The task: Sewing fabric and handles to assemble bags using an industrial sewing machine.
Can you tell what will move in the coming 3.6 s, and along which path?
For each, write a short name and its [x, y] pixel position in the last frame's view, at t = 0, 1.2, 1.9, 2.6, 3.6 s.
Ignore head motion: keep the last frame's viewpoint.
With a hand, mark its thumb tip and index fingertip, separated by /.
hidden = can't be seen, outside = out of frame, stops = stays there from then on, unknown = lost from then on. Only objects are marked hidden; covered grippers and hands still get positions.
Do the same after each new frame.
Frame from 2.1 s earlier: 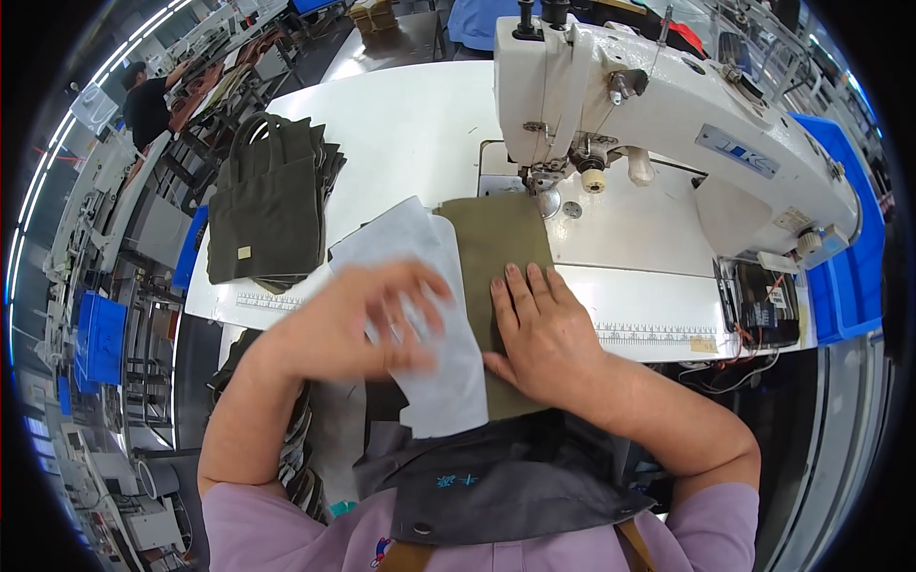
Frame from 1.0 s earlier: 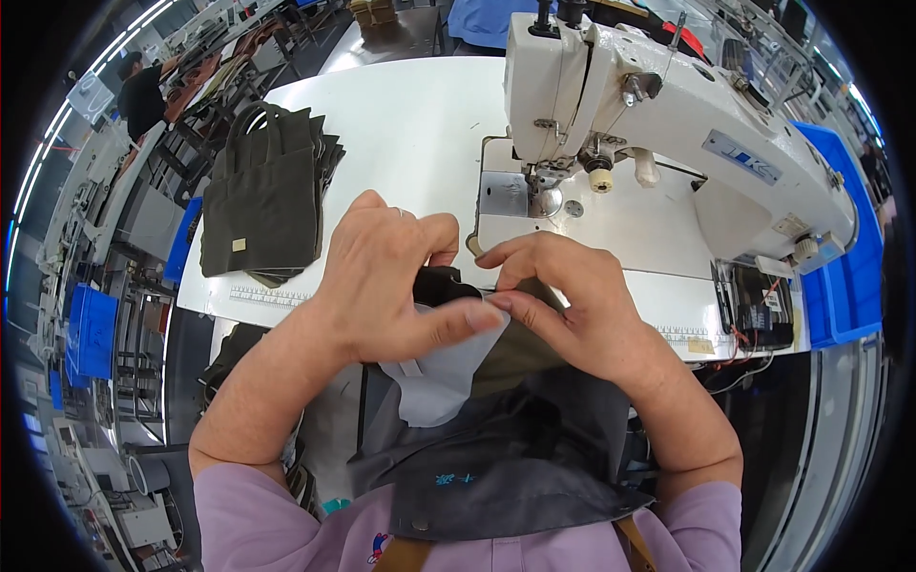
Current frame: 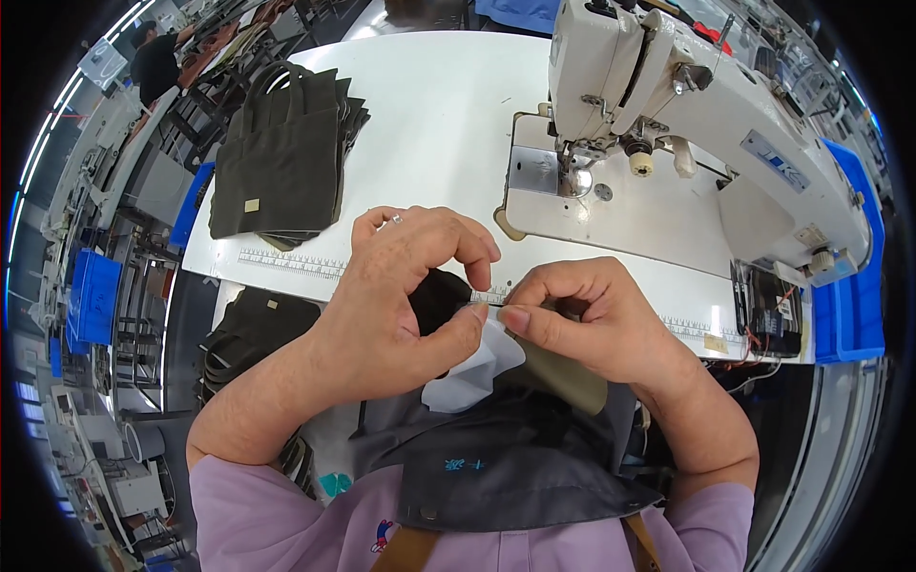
left hand: [453, 323]/[469, 291] [477, 336]/[458, 337] [472, 333]/[455, 334] [477, 330]/[462, 333] [467, 319]/[458, 319]
right hand: [508, 320]/[517, 338] [524, 350]/[537, 345] [526, 345]/[545, 342] [526, 342]/[548, 339] [517, 328]/[522, 320]

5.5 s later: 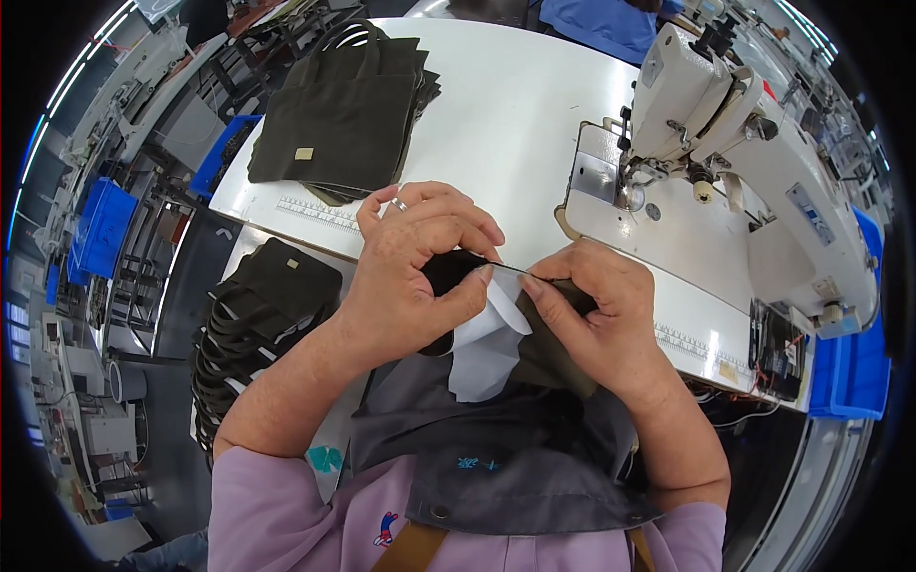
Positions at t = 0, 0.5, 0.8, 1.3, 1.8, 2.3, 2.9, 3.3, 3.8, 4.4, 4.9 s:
olive bag piece with pale grey lining and handle: [504, 336] [462, 297] [450, 231] [502, 263] [509, 261] [506, 256] [504, 256] [511, 255] [517, 255] [519, 259] [510, 260]
left hand: [480, 280]/[482, 270] [426, 196]/[429, 182] [532, 146]/[531, 150] [581, 225]/[584, 220] [586, 217]/[601, 209] [550, 256]/[577, 240] [547, 264]/[569, 239] [543, 255]/[564, 241] [563, 229]/[568, 214] [565, 223]/[558, 210] [566, 222]/[561, 210]
right hand: [531, 287]/[537, 274] [492, 236]/[501, 206] [533, 220]/[537, 202] [590, 287]/[585, 262] [588, 287]/[584, 259] [587, 286]/[585, 258] [585, 291]/[581, 261] stops

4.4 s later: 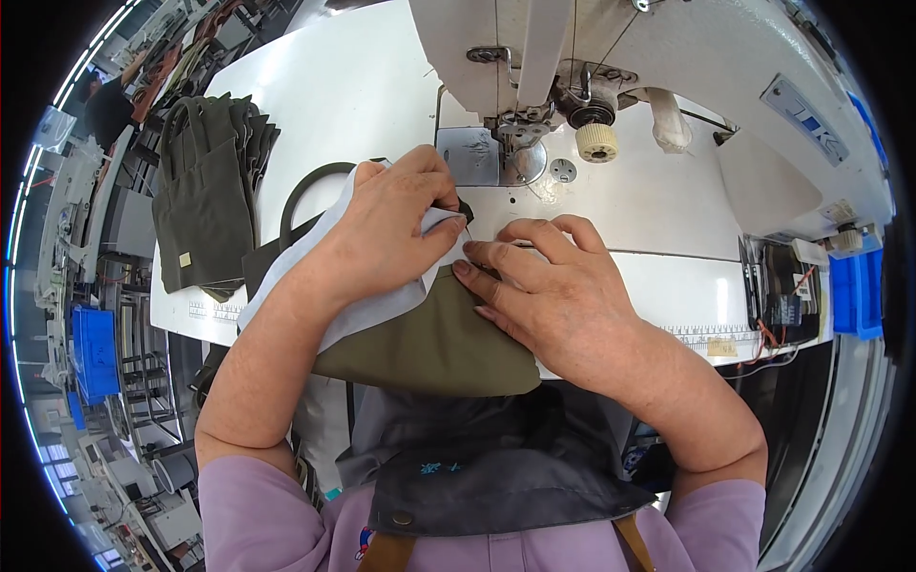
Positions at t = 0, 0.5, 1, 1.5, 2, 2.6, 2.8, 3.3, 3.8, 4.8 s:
olive bag piece with pale grey lining and handle: [401, 297] [393, 300] [388, 301] [388, 302] [406, 274] [411, 231] [408, 226] [405, 219] [403, 217] [401, 204]
left hand: [450, 226]/[437, 214] [453, 223]/[442, 211] [456, 225]/[451, 220] [434, 268]/[448, 230] [469, 232]/[484, 194] [481, 193]/[491, 160] [481, 187]/[491, 155] [479, 183]/[493, 146] [477, 183]/[489, 153] [483, 175]/[489, 149]
right hand: [490, 310]/[474, 272] [492, 309]/[470, 271] [493, 307]/[473, 271] [493, 307]/[473, 271] [519, 275]/[504, 237] [521, 234]/[509, 197] [519, 230]/[508, 193] [518, 225]/[508, 190] [517, 229]/[506, 191] [524, 226]/[517, 191]

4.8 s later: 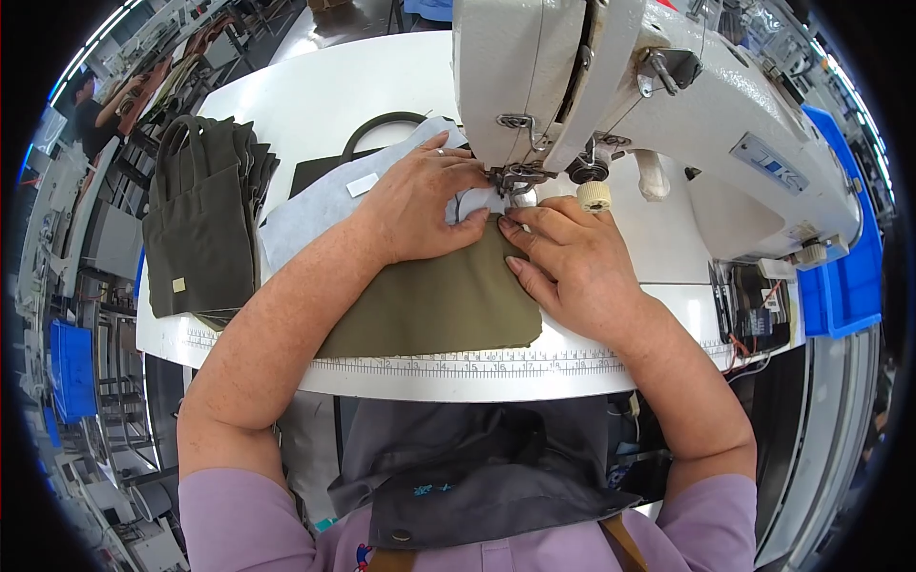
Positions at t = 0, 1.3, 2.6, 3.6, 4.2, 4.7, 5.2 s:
olive bag piece with pale grey lining and handle: [401, 240] [411, 239] [391, 241] [394, 223] [391, 205] [411, 158] [408, 146]
left hand: [478, 214]/[482, 189] [483, 341]/[478, 312] [490, 188]/[480, 187] [482, 272]/[492, 212] [471, 248]/[487, 193] [441, 200]/[478, 176] [480, 237]/[499, 212]
right hand: [516, 262]/[509, 229] [532, 237]/[513, 216] [518, 220]/[516, 209] [536, 234]/[520, 215] [537, 223]/[521, 203] [532, 235]/[515, 212] [532, 237]/[520, 215]

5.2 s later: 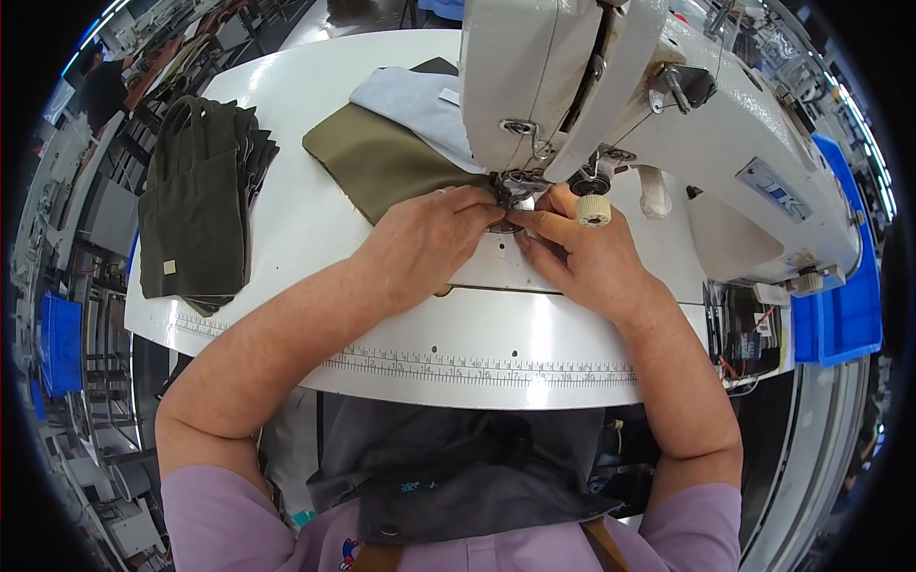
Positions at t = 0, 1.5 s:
left hand: [473, 241]/[495, 216] [451, 207]/[483, 198]
right hand: [526, 244]/[516, 220] [592, 176]/[578, 179]

